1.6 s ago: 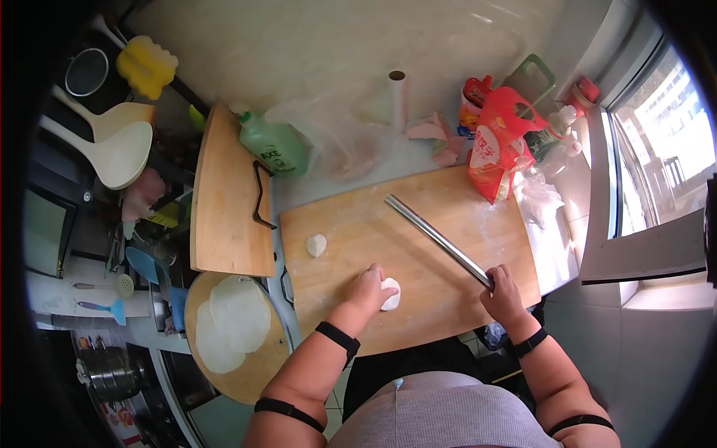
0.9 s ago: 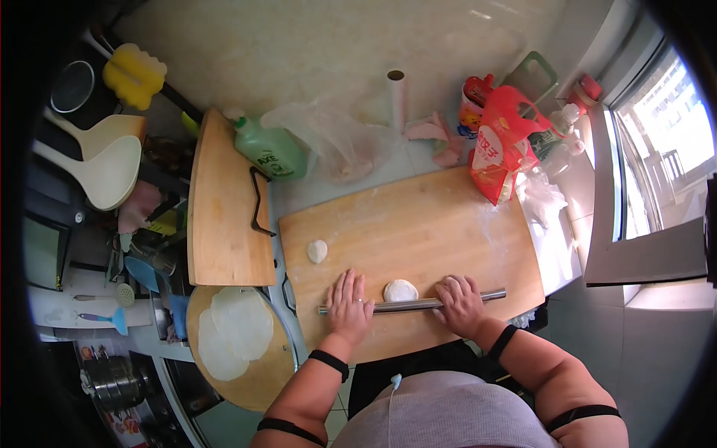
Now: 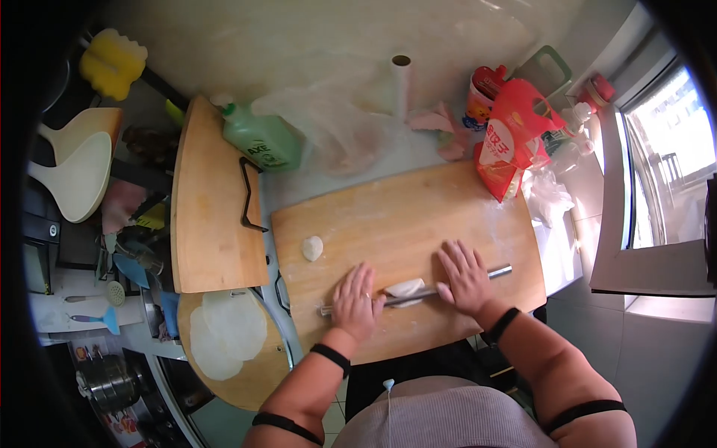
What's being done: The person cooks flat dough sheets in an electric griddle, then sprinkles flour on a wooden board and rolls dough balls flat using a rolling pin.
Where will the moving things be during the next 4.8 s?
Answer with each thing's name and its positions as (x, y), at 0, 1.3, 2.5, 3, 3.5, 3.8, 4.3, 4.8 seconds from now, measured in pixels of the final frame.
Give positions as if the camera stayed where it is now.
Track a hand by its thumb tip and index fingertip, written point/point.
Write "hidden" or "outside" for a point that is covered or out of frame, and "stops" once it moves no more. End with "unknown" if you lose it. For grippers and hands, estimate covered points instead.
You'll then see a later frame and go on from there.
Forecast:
steel rolling pin: (416, 296) (457, 321) (429, 280) (436, 290) (429, 282) (431, 287) (431, 257) (434, 307)
flat round piece of dough: (404, 291) (426, 302) (427, 286) (431, 291) (430, 280) stops
left hand: (382, 299)/(371, 269) (409, 300)/(396, 283) (397, 268)/(385, 235) (416, 274)/(408, 272) (387, 257)/(378, 243) (396, 282)/(381, 252) (394, 232)/(378, 203) (405, 294)/(399, 289)
right hand: (439, 286)/(444, 251) (477, 321)/(474, 315) (450, 263)/(460, 227) (465, 293)/(463, 284) (448, 265)/(463, 246) (458, 278)/(468, 246) (457, 223)/(465, 198) (464, 310)/(463, 301)

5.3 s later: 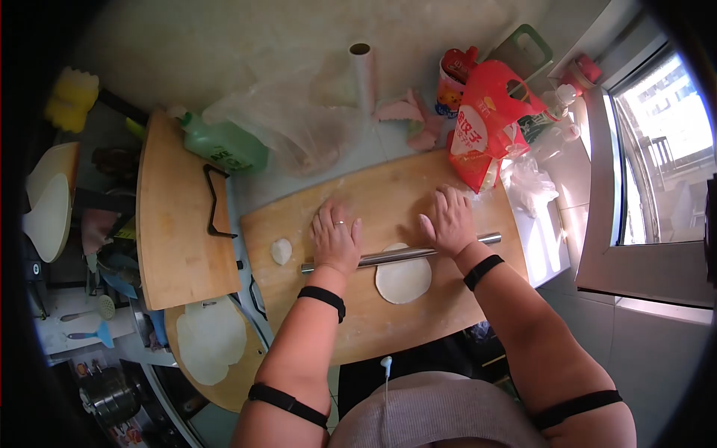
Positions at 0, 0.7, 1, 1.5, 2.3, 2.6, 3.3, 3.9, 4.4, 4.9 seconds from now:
steel rolling pin: (401, 255) (404, 245) (407, 283) (404, 268) (407, 264) (431, 226) (437, 217) stops
flat round piece of dough: (402, 274) (402, 274) (405, 285) (400, 280) (400, 280) (403, 276) (403, 285) (391, 296) (323, 307) (310, 311)
left hand: (358, 225)/(343, 206) (372, 222)/(369, 207) (385, 266)/(375, 267) (355, 244)/(344, 233) (367, 255)/(365, 247) (377, 277)/(371, 275) (386, 288)/(372, 278) (380, 308)/(371, 300) (307, 315)/(308, 301) (293, 320)/(296, 304)
right hand: (421, 218)/(435, 192) (430, 237)/(433, 207) (440, 293)/(439, 284) (420, 238)/(433, 219) (440, 274)/(436, 257) (457, 251)/(460, 243) (494, 132)/(492, 129) (473, 145)/(475, 144) (495, 142)/(499, 142) (392, 262)/(395, 258)

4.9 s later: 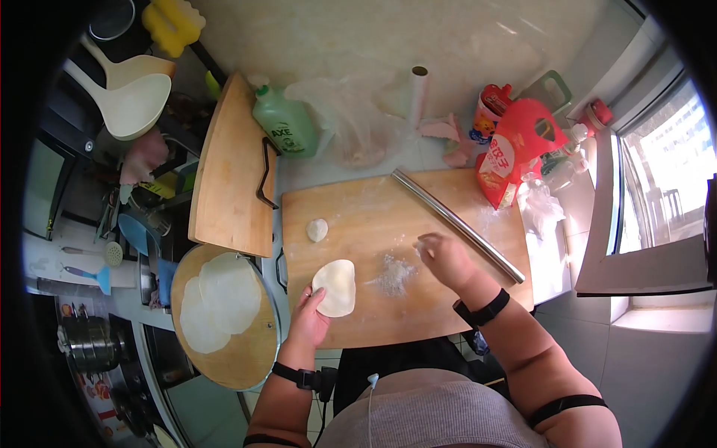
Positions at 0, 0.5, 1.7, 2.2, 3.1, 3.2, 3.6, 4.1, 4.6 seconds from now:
steel rolling pin: (459, 225) (460, 225) (408, 297) (412, 255) (418, 254) (420, 263) (414, 307) (416, 290) (416, 252)
flat round piece of dough: (334, 288) (370, 277) (404, 277) (404, 277) (420, 264) (418, 266) (425, 264) stops
left hand: (321, 289)/(325, 276) (383, 299)/(389, 279) (376, 300)/(374, 270) (396, 221)/(388, 191) (417, 239)/(410, 233) (408, 243)/(399, 240) (371, 300)/(367, 281) (381, 291)/(372, 259) (378, 224)/(365, 193)
right hand: (421, 251)/(423, 248) (481, 258)/(490, 235) (456, 316)/(450, 304) (458, 237)/(467, 212) (458, 261)/(457, 251) (459, 277)/(459, 268) (449, 311)/(454, 297) (452, 291)/(464, 260) (455, 221)/(468, 196)

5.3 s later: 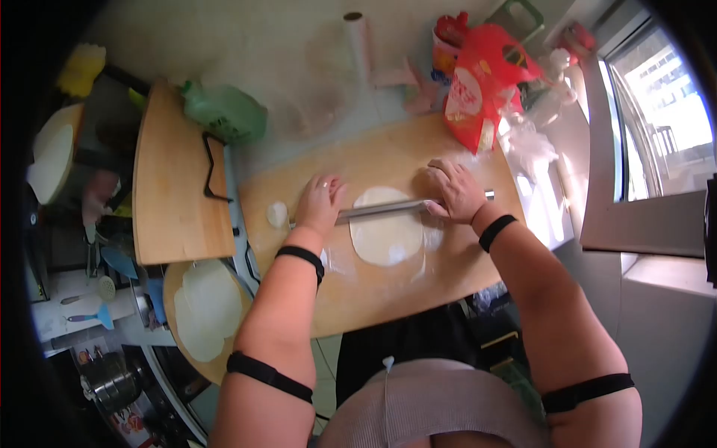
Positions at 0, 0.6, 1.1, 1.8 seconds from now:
steel rolling pin: (391, 208) (402, 273) (395, 245) (394, 223)
left hand: (343, 185)/(336, 173) (345, 283)/(336, 267) (344, 249)/(328, 221) (380, 280)/(377, 272)
right hand: (429, 198)/(429, 172) (439, 271)/(441, 246) (432, 240)/(438, 203) (437, 228)/(425, 210)

